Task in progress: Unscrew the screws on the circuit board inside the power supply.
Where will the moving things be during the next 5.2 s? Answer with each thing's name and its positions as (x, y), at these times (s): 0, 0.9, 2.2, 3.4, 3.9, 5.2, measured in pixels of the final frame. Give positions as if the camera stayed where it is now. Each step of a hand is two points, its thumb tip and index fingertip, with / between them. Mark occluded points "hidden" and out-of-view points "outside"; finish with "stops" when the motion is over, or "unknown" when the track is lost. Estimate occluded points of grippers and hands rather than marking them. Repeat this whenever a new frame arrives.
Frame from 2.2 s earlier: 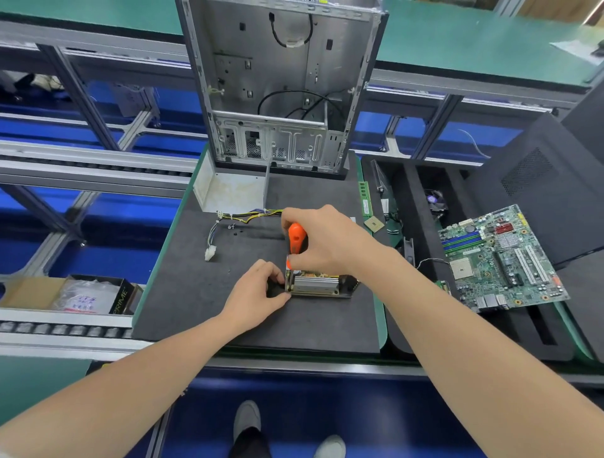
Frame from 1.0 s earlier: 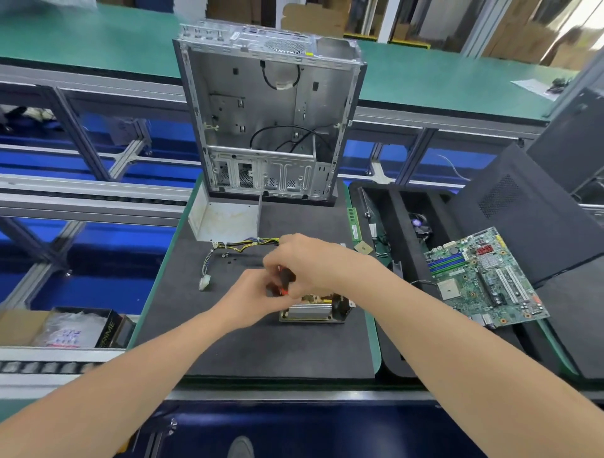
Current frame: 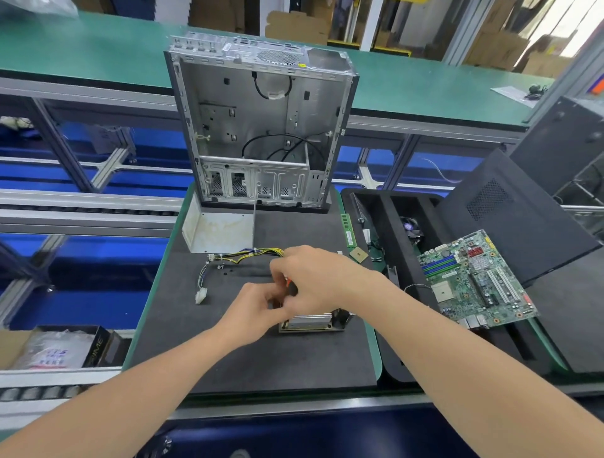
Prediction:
left hand: (295, 307)/(291, 312) (299, 308)/(299, 306) (300, 307)/(300, 302) (296, 305)/(301, 294) (295, 307)/(298, 301) (285, 311)/(296, 291)
right hand: (282, 298)/(288, 285) (273, 270)/(295, 268) (288, 299)/(276, 288) (278, 293)/(292, 278) (300, 302)/(289, 311) (289, 290)/(283, 276)

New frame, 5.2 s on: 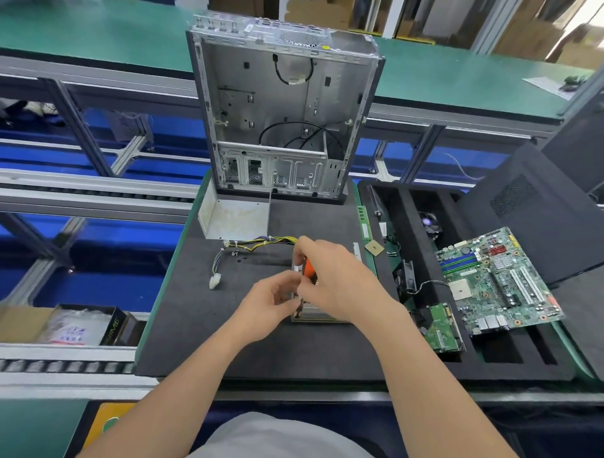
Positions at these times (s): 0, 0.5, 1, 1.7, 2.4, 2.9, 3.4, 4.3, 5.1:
orange and black screwdriver: (308, 275) (321, 279) (319, 282) (330, 281) (331, 276) (338, 277) (362, 275) (360, 282) (358, 284)
power supply unit with cables: (323, 297) (323, 297) (323, 297) (323, 297) (323, 297) (331, 286) (333, 288) (331, 289) (327, 291)
left hand: (299, 300)/(310, 281) (279, 330)/(285, 319) (288, 328)/(284, 327) (240, 258)/(235, 256) (241, 266)/(235, 259) (302, 277)/(299, 261) (293, 274)/(298, 255) (322, 296)/(343, 303) (321, 295)/(341, 304)
right hand: (305, 279)/(299, 264) (316, 281)/(315, 265) (315, 282)/(314, 268) (326, 279)/(327, 267) (328, 275)/(330, 261) (334, 268)/(339, 256) (356, 266)/(366, 256) (354, 274)/(360, 265) (349, 279)/(356, 272)

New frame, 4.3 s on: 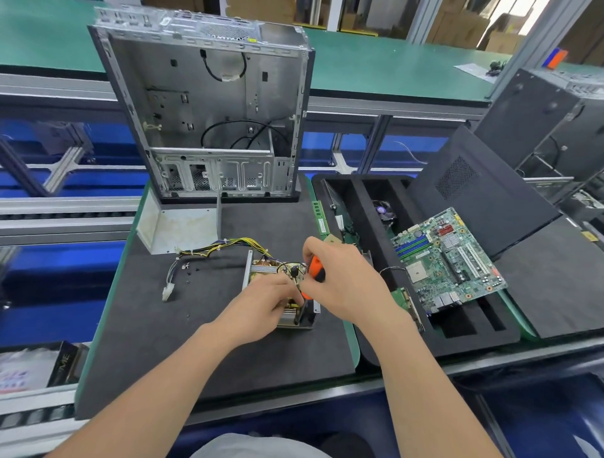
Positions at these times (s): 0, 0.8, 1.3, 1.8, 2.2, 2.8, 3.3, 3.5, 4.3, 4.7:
orange and black screwdriver: (311, 281) (309, 284) (308, 285) (309, 288) (304, 290) (304, 289) (308, 289) (307, 289) (307, 294) (309, 288)
left hand: (279, 299)/(301, 303) (279, 298)/(298, 305) (277, 300)/(298, 308) (278, 299)/(301, 310) (275, 298)/(295, 301) (292, 334)/(294, 352) (293, 325)/(296, 349) stops
right hand: (304, 274)/(310, 264) (300, 280)/(305, 272) (304, 290)/(301, 276) (291, 267)/(313, 271) (309, 293)/(290, 282) (307, 288)/(293, 270) (307, 283)/(300, 268) (304, 288)/(303, 270) (298, 273)/(303, 271) (300, 286)/(303, 270)

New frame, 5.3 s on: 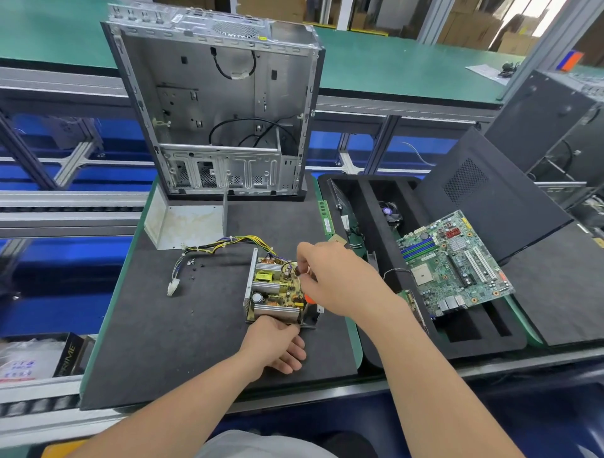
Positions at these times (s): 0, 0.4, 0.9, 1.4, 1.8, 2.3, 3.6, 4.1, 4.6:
orange and black screwdriver: (311, 292) (311, 288) (310, 292) (311, 292) (317, 290) (318, 290) (319, 295) (322, 296) (327, 295)
left hand: (295, 326)/(299, 347) (295, 326)/(299, 348) (295, 326)/(299, 349) (296, 326)/(299, 348) (296, 325)/(299, 347) (296, 325)/(300, 347) (296, 325)/(300, 347) (294, 326)/(300, 345) (303, 336)/(300, 327)
right hand: (304, 273)/(306, 268) (309, 283)/(301, 270) (306, 275)/(305, 266) (303, 273)/(304, 266) (312, 287)/(311, 280) (307, 289)/(315, 272) (306, 275)/(318, 267) (317, 283)/(317, 273) (320, 283)/(323, 273)

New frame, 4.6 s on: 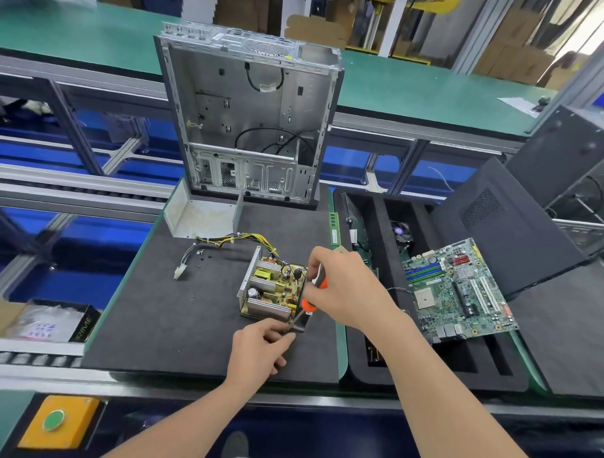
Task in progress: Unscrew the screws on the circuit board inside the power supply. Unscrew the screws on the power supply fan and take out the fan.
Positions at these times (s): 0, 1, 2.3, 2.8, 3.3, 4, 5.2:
orange and black screwdriver: (313, 296) (285, 265) (314, 212) (343, 222) (349, 228) (338, 211) (244, 188)
power supply unit with cables: (275, 290) (275, 290) (284, 287) (283, 290) (275, 285) (283, 279) (267, 264)
left hand: (290, 335)/(289, 327) (220, 268)/(216, 268) (269, 333)/(281, 287) (263, 310)/(271, 297) (302, 308)/(286, 306) (263, 263)/(259, 281) (220, 251)/(228, 247)
right hand: (308, 283)/(312, 274) (273, 256)/(285, 245) (305, 204)/(315, 198) (332, 215)/(345, 208) (339, 222)/(350, 214) (330, 207)/(341, 196) (234, 176)/(248, 170)

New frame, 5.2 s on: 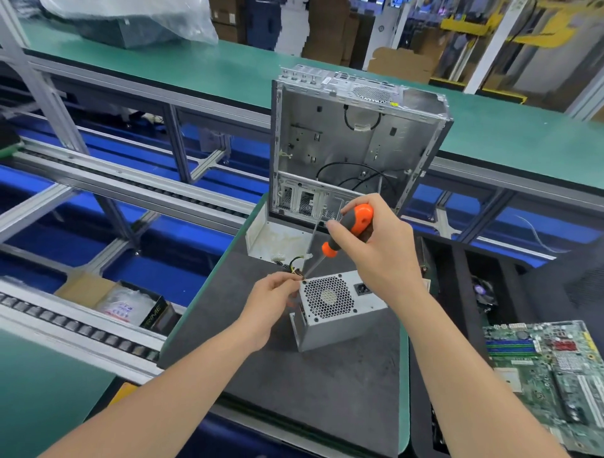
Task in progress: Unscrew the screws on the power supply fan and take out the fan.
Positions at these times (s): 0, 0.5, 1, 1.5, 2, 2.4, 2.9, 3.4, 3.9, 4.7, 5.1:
orange and black screwdriver: (340, 237) (341, 238) (339, 237) (323, 233) (322, 236) (319, 232) (310, 231) (312, 233) (313, 235) (317, 232) (318, 236)
right hand: (332, 224)/(346, 220) (333, 223)/(346, 218) (330, 223)/(343, 214) (308, 207)/(337, 214) (304, 210)/(337, 218) (310, 225)/(322, 213) (308, 231)/(304, 226) (282, 212)/(326, 212) (325, 243)/(309, 239) (327, 235)/(316, 226) (298, 214)/(324, 214)

